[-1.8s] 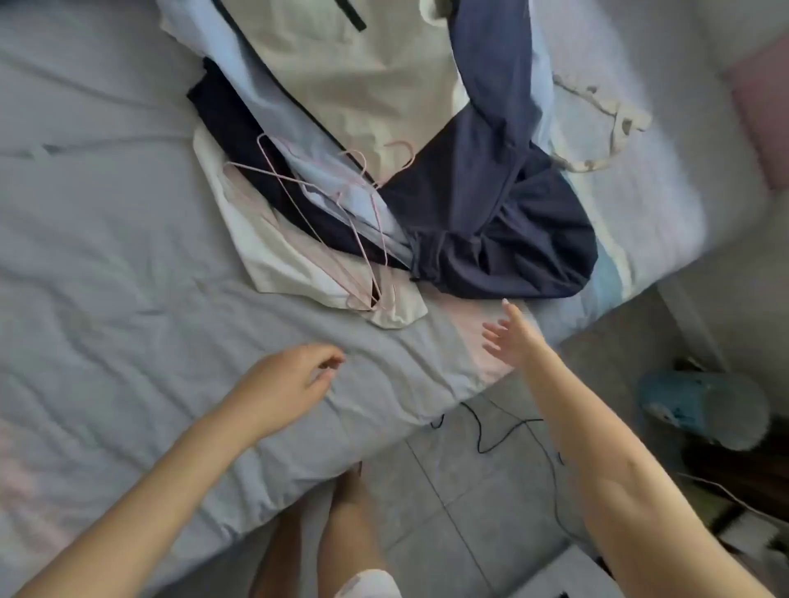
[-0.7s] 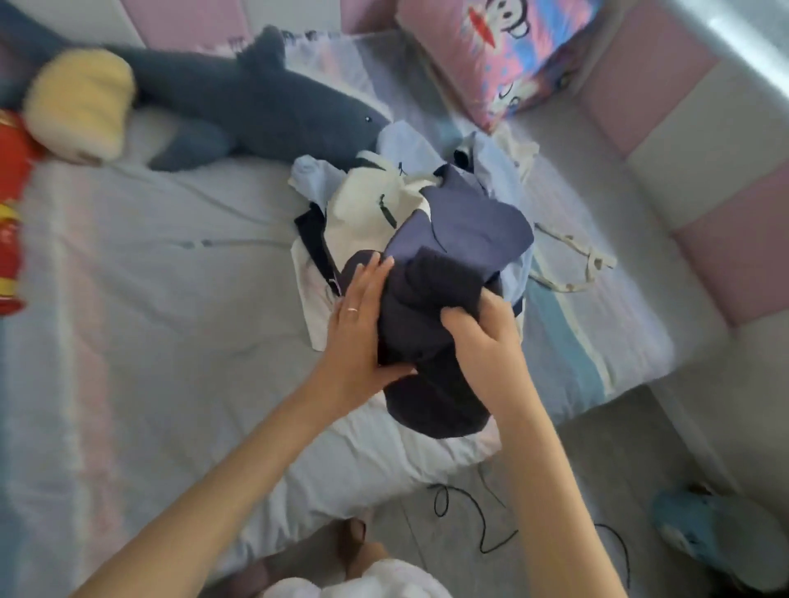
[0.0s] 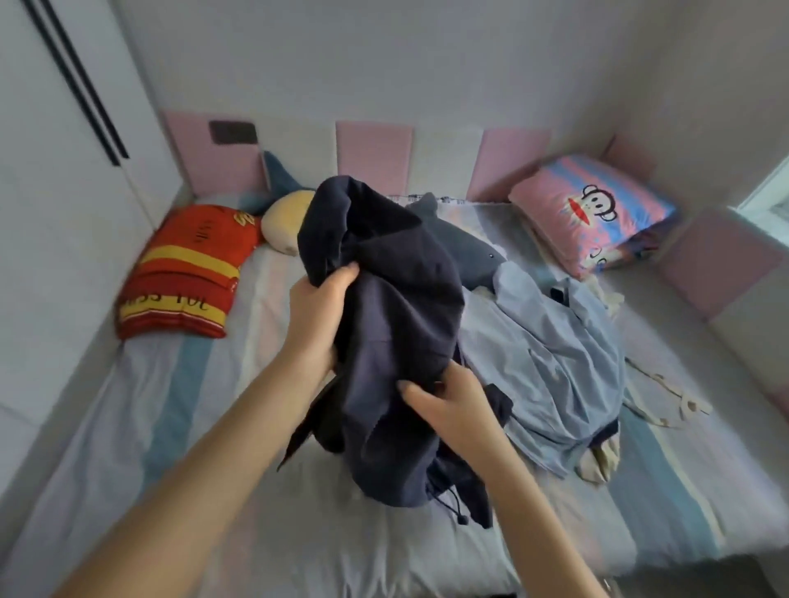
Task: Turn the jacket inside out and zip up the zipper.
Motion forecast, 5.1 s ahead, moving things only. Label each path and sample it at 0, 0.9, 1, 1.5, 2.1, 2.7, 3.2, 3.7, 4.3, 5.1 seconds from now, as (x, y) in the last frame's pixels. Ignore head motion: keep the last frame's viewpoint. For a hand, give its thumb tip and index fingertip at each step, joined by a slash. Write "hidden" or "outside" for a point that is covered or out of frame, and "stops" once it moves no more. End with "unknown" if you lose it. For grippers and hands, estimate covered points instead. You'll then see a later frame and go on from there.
navy and cream hooded jacket: (388, 345) (199, 445) (208, 443) (238, 381) (301, 411) (283, 384) (291, 538) (283, 553) (290, 370) (301, 399)
left hand: (356, 263)/(354, 258) (101, 323)/(108, 330) (93, 307)/(112, 319) (85, 305)/(30, 230) (128, 333)/(111, 311) outside outside (161, 401)/(160, 406) (293, 436)/(288, 419) (297, 533)/(307, 486)
right hand: (395, 382)/(417, 384) (217, 492)/(233, 511) (222, 488)/(235, 497) (336, 321)/(335, 311) (401, 289)/(397, 291) (456, 252)/(448, 241) (369, 564)/(369, 556) (324, 379)/(331, 385) (370, 414)/(391, 385) (386, 411)/(389, 412)

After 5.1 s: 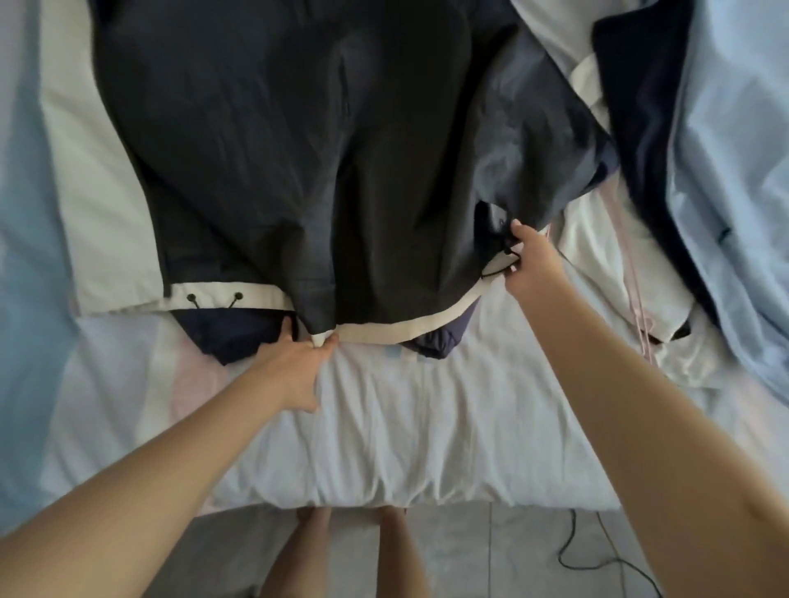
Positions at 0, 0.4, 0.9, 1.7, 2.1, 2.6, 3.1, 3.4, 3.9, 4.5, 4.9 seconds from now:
navy and cream hooded jacket: (333, 160) (293, 179) (301, 237) (287, 242) (277, 253) (293, 292) (301, 359) (297, 372) (293, 376) (298, 372) (277, 380)
left hand: (314, 401)/(335, 326) (312, 384)/(328, 348) (222, 428)/(237, 419) (150, 285)/(153, 296) (142, 277)/(158, 285) (260, 412)/(255, 423) (306, 468)/(298, 472) (297, 468)/(288, 473) (290, 471)/(281, 484) (297, 478)/(299, 475) (277, 482)/(266, 491)
right hand: (508, 225)/(508, 227) (424, 389)/(422, 405) (355, 450)/(357, 470) (301, 418)/(313, 431) (345, 434)/(347, 447) (329, 448)/(315, 475) (320, 482)/(309, 496) (312, 492)/(300, 503) (299, 490)/(289, 510) (307, 480)/(304, 503) (286, 517)/(316, 524)

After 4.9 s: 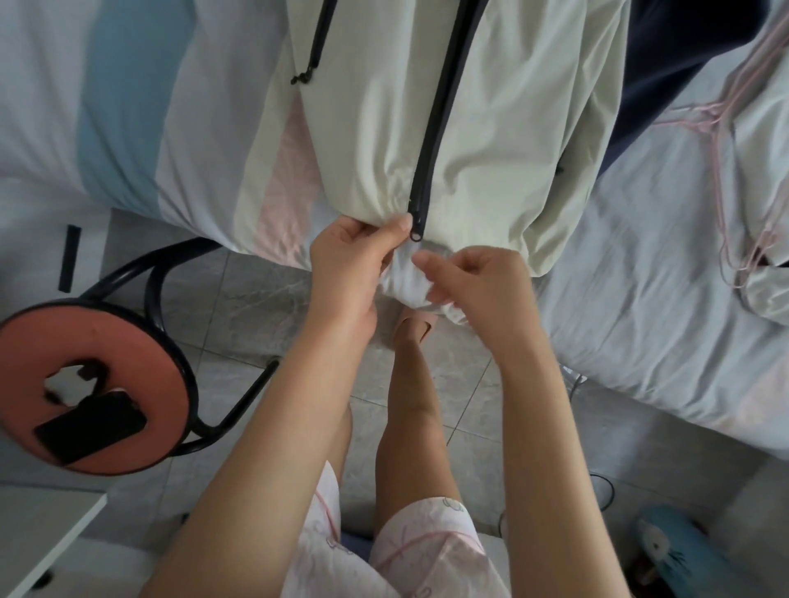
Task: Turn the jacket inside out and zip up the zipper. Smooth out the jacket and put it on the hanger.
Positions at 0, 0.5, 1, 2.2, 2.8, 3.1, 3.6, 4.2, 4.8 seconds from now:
left hand: (409, 223)/(403, 222) (394, 230)/(390, 225) (384, 228)/(372, 238) unknown
right hand: (416, 251)/(432, 272) (416, 218)/(414, 220) (398, 208)/(401, 206) outside unknown

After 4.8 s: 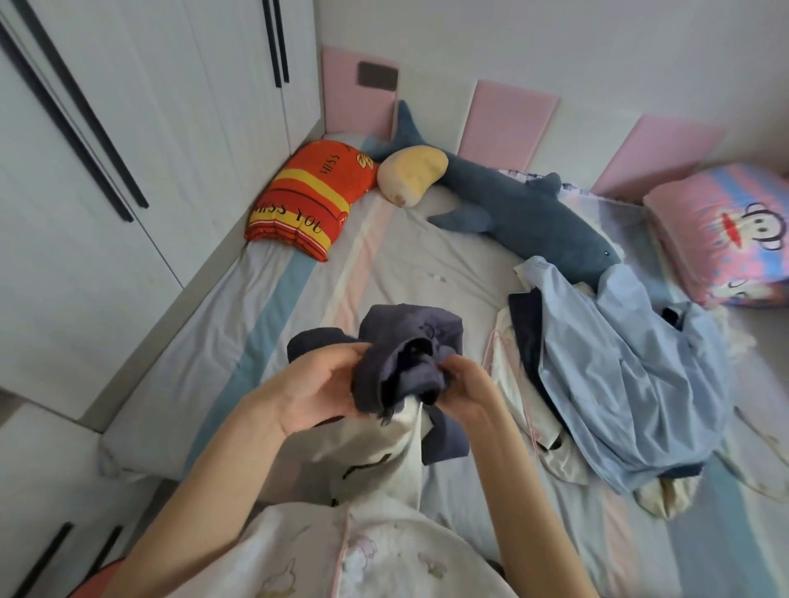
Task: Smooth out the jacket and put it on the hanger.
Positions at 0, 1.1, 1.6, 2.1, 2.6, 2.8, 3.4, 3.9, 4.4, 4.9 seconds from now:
navy and cream hooded jacket: (382, 413) (392, 356) (364, 380) (346, 361) (332, 349) (374, 326) (442, 362) (467, 364) (423, 344) (358, 353)
left hand: (380, 356)/(393, 374) (299, 266)/(319, 245) (294, 243)/(313, 259) (287, 186)/(313, 197) (260, 183)/(284, 196) (335, 308)/(315, 288) (390, 307)/(373, 272) (413, 336)/(425, 321) (341, 258)/(339, 238) (254, 213)/(250, 200)
right hand: (438, 364)/(433, 356) (534, 256)/(507, 238) (469, 271)/(477, 258) (390, 359)/(397, 343) (416, 285)/(400, 276) (424, 231)/(408, 219) (520, 234)/(511, 221) (551, 237)/(543, 222) (522, 312)/(553, 281) (461, 333)/(462, 331)

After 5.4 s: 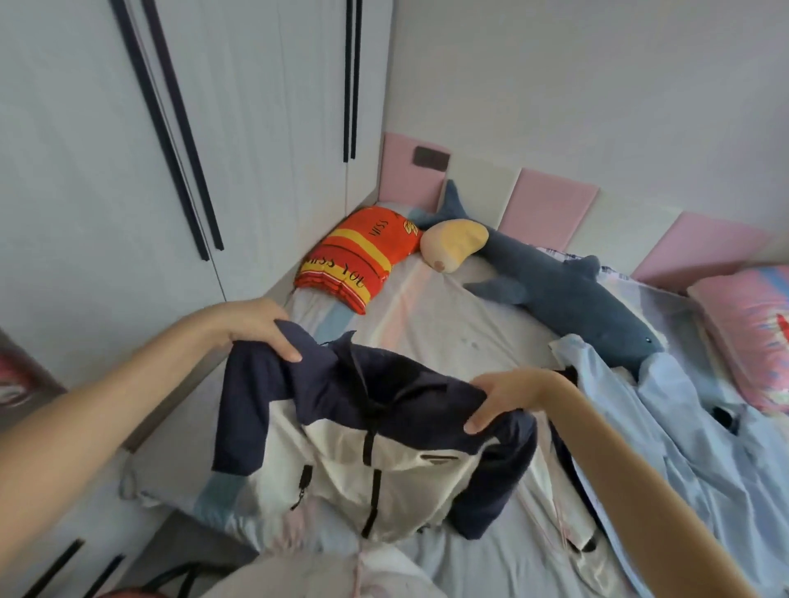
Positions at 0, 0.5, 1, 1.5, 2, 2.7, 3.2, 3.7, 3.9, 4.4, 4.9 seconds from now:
navy and cream hooded jacket: (376, 444) (385, 369) (389, 371) (389, 427) (380, 433) (383, 433) (382, 447) (372, 474) (373, 470) (379, 462) (380, 454)
left hand: (293, 366)/(285, 352) (302, 215)/(307, 212) (345, 437)/(353, 414) (297, 489)/(316, 478) (250, 494)/(261, 488) (290, 482)/(264, 495) (304, 508)/(296, 504) (276, 569)/(234, 575) (343, 516)/(331, 482) (381, 511)/(370, 467) (360, 427)/(352, 403)
right hand: (469, 425)/(459, 411) (504, 276)/(505, 274) (439, 473)/(450, 440) (458, 498)/(455, 481) (465, 533)/(460, 520) (465, 529)/(471, 528) (434, 531)/(442, 535) outside (418, 529)/(440, 500) (475, 522)/(487, 513) (434, 451)/(445, 431)

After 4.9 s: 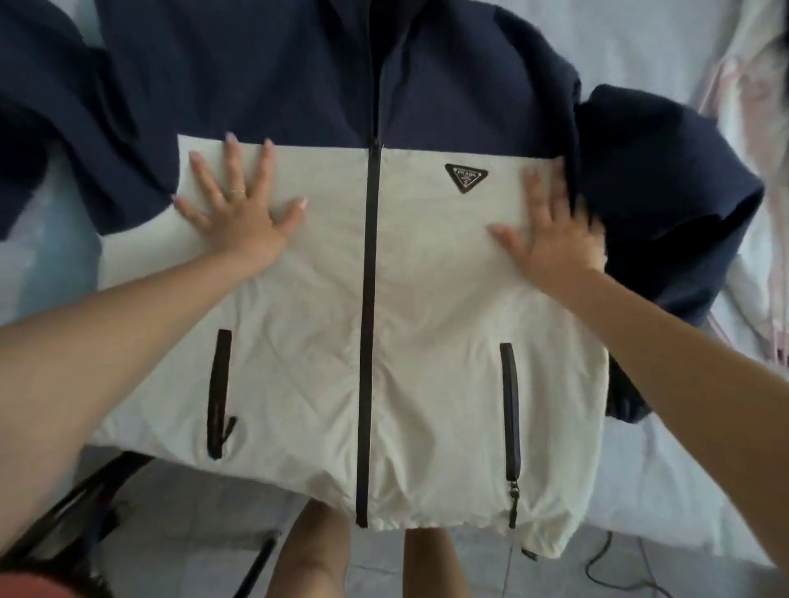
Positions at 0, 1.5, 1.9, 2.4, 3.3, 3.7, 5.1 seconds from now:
navy and cream hooded jacket: (370, 253) (389, 198) (391, 207) (416, 203) (407, 216) (405, 214) (500, 241)
bunch of pink wire hangers: (746, 160) (746, 160) (746, 160) outside outside outside outside
left hand: (309, 207)/(273, 150) (510, 235)/(386, 155) (517, 240)/(392, 151) (513, 245)/(389, 154) (517, 245)/(392, 151) (505, 246)/(388, 152) (631, 435)/(661, 427)
right hand: (492, 229)/(519, 174) (686, 215)/(707, 197) (662, 262)/(654, 263) outside/(788, 267) (716, 345)/(747, 334) outside outside

